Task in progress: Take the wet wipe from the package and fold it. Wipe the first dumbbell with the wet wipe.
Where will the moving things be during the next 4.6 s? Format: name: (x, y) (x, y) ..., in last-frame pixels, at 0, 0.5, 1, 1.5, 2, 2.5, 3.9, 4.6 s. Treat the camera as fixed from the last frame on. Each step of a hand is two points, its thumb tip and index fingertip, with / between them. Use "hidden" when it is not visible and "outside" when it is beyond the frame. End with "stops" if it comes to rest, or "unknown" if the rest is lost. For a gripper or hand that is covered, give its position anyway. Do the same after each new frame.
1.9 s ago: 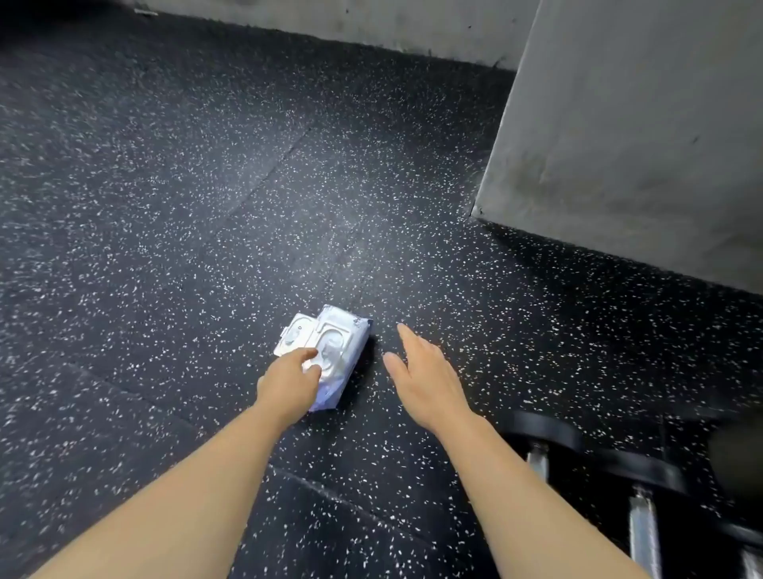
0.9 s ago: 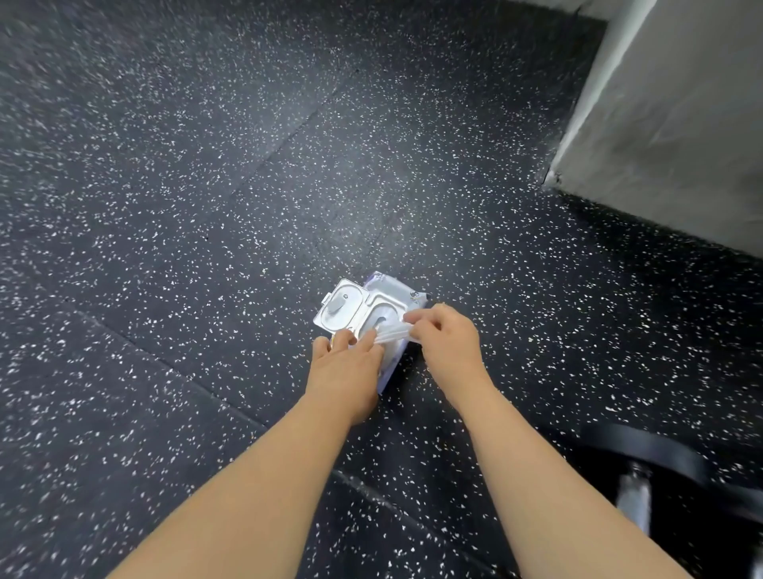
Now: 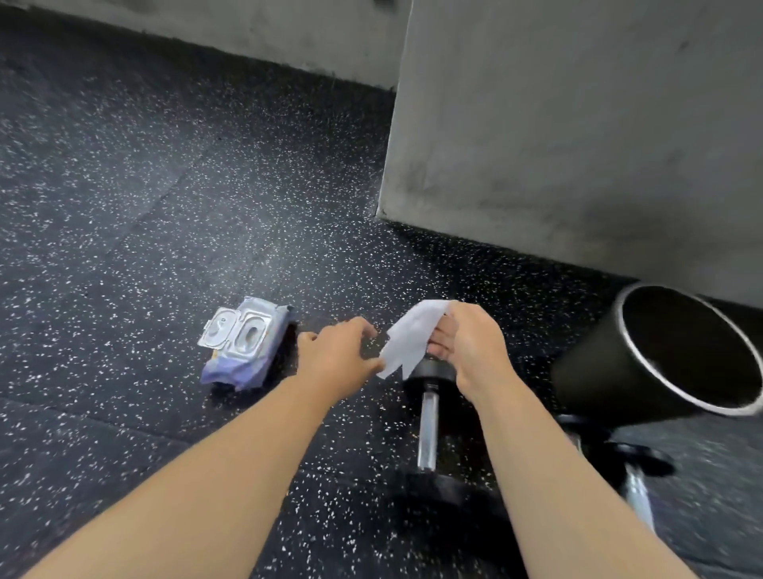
white wet wipe: (411, 334) (523, 402) (535, 425) (584, 391) (645, 409) (640, 444) (637, 394) (564, 399)
left hand: (386, 356)/(374, 328) (518, 404)/(521, 414) (503, 373)/(501, 348) (523, 383)/(543, 349) (568, 369)/(576, 383) (657, 410)/(643, 414) (603, 394)/(612, 371) (430, 397)/(434, 387)
right hand: (446, 315)/(430, 314) (604, 328)/(568, 334) (623, 424)/(629, 376) (645, 415)/(639, 367) (706, 389)/(666, 396) outside/(652, 375) (656, 410)/(611, 385) (572, 413)/(563, 389)

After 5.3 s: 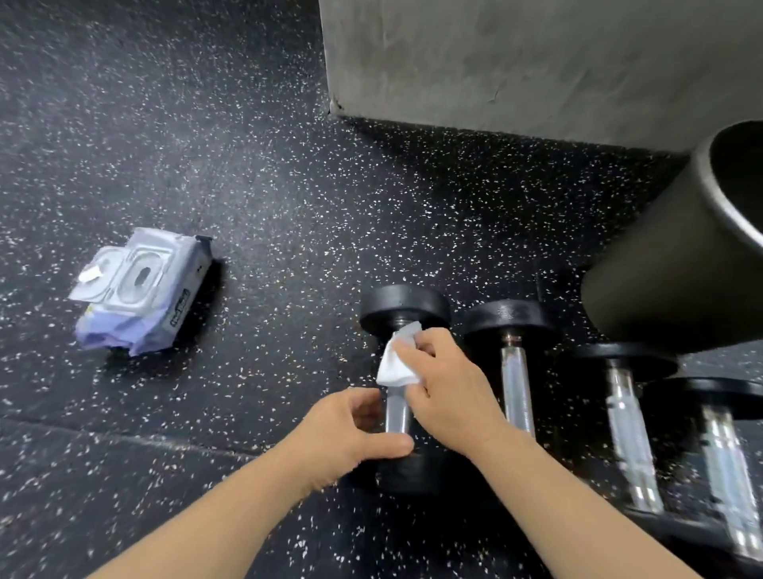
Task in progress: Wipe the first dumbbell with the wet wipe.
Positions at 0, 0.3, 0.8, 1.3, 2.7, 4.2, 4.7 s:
white wet wipe: (398, 358) (394, 367) (379, 352) (373, 410) (346, 347) (309, 356) (281, 368)
black dumbbell with chrome handle: (398, 396) (398, 396) (398, 396) (398, 396) (329, 378) (286, 374) (265, 372)
left hand: (415, 453)/(399, 404) (403, 450)/(402, 405) (379, 450)/(380, 398) (369, 449)/(379, 412) (299, 413)/(331, 389) (254, 398)/(282, 374) (263, 390)/(273, 373)
right hand: (414, 389)/(393, 356) (401, 364)/(391, 361) (388, 354)/(385, 350) (384, 409)/(368, 412) (359, 353)/(344, 349) (311, 375)/(297, 361) (278, 360)/(272, 355)

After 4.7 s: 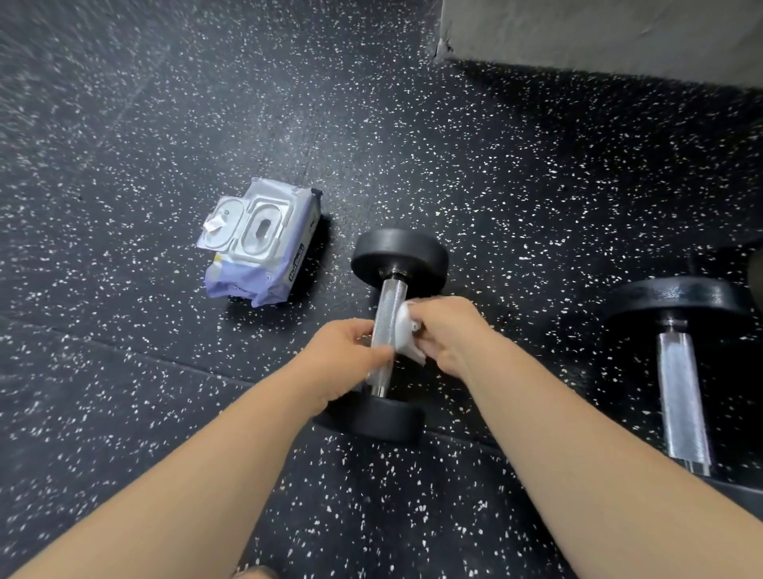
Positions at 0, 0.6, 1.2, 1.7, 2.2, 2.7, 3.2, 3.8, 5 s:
white wet wipe: (407, 332) (510, 379) (506, 341) (498, 336) (480, 356) (456, 403) (435, 411) (436, 327) (560, 309)
black dumbbell with chrome handle: (386, 334) (496, 379) (497, 385) (480, 379) (464, 377) (441, 374) (427, 369) (415, 369) (485, 360)
left hand: (390, 354)/(402, 337) (496, 416)/(507, 398) (475, 386)/(505, 374) (450, 387)/(488, 368) (439, 387)/(474, 366) (410, 392)/(456, 365) (392, 388)/(433, 369) (400, 378)/(425, 368) (507, 325)/(501, 315)
right hand: (403, 324)/(398, 318) (505, 360)/(514, 377) (511, 329)/(519, 364) (507, 329)/(509, 337) (486, 351)/(483, 360) (470, 414)/(461, 408) (437, 422)/(447, 426) (439, 334)/(429, 337) (574, 298)/(539, 290)

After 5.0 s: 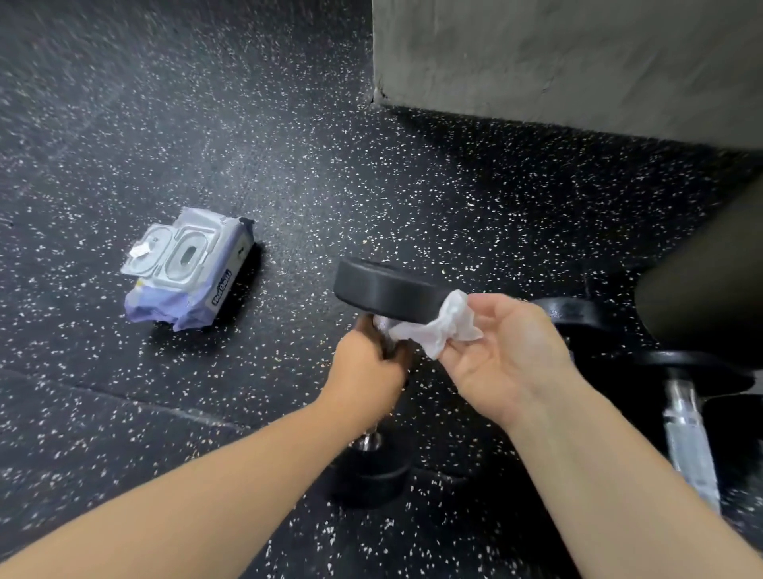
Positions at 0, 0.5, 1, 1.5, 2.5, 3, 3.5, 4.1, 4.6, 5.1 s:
white wet wipe: (436, 326) (419, 330) (429, 327) (417, 349) (402, 326) (412, 338) (430, 337) (436, 351) (428, 363) (420, 374)
black dumbbell with chrome handle: (378, 376) (370, 373) (368, 374) (364, 380) (351, 370) (356, 375) (391, 385) (387, 397) (374, 393) (359, 382)
left hand: (403, 343)/(395, 334) (388, 342)/(384, 328) (388, 343)/(382, 336) (390, 357)/(377, 359) (385, 342)/(382, 335) (390, 347)/(377, 341) (429, 371)/(415, 371) (419, 387)/(403, 385) (424, 372)/(408, 374) (396, 378)/(369, 386)
right hand: (444, 316)/(420, 309) (423, 336)/(413, 315) (429, 324)/(409, 305) (429, 322)/(409, 303) (415, 325)/(393, 317) (427, 327)/(417, 305) (450, 325)/(432, 315) (448, 335)/(434, 311) (446, 352)/(436, 329) (440, 356)/(437, 336)

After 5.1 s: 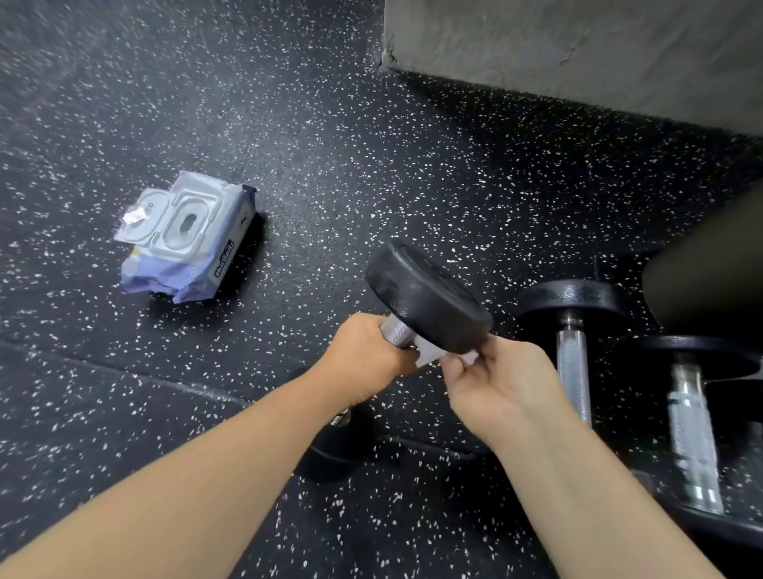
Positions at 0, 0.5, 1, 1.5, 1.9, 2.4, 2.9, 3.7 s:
white wet wipe: (436, 353) (449, 364) (465, 328) (457, 337) (474, 328) (496, 316) (519, 303) (419, 261)
black dumbbell with chrome handle: (374, 361) (385, 376) (406, 367) (383, 361) (383, 360) (379, 372) (377, 372) (371, 353)
left hand: (410, 356)/(387, 365) (421, 389)/(416, 390) (449, 346)/(432, 333) (418, 349)/(398, 348) (423, 347)/(404, 340) (419, 341)/(402, 351) (413, 348)/(387, 357) (414, 318)/(401, 335)
right hand: (457, 336)/(455, 315) (464, 331)/(461, 315) (477, 305)/(465, 283) (462, 313)/(446, 296) (453, 303)/(437, 280) (440, 298)/(423, 281) (539, 284)/(520, 260) (418, 273)/(413, 261)

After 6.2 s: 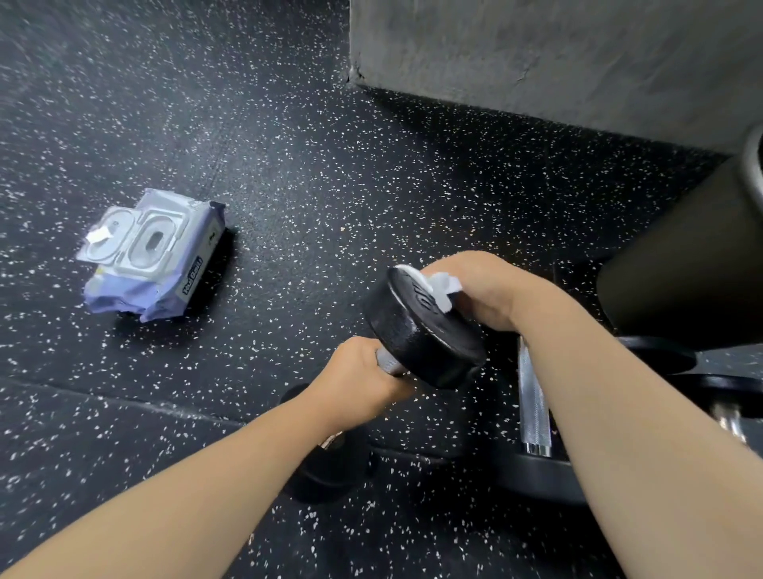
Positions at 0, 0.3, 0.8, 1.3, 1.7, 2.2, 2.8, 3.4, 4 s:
white wet wipe: (434, 285) (445, 296) (450, 345) (463, 325) (440, 325) (432, 280) (437, 285) (421, 283) (415, 274)
black dumbbell with chrome handle: (366, 386) (362, 387) (358, 380) (363, 378) (351, 374) stops
left hand: (406, 384)/(373, 372) (402, 377)/(376, 374) (390, 363)/(369, 366) (398, 363)/(376, 363) (391, 350)/(373, 357) (384, 356)/(365, 367) (386, 362)/(362, 362) (390, 364)/(366, 362) (390, 373)/(364, 362)
right hand: (414, 291)/(414, 291) (452, 325)/(421, 318) (456, 336)/(434, 344) (462, 343)/(435, 318) (442, 325)/(435, 347) (435, 311)/(409, 295) (444, 311)/(422, 299) (441, 305)/(413, 283) (432, 280)/(400, 271)

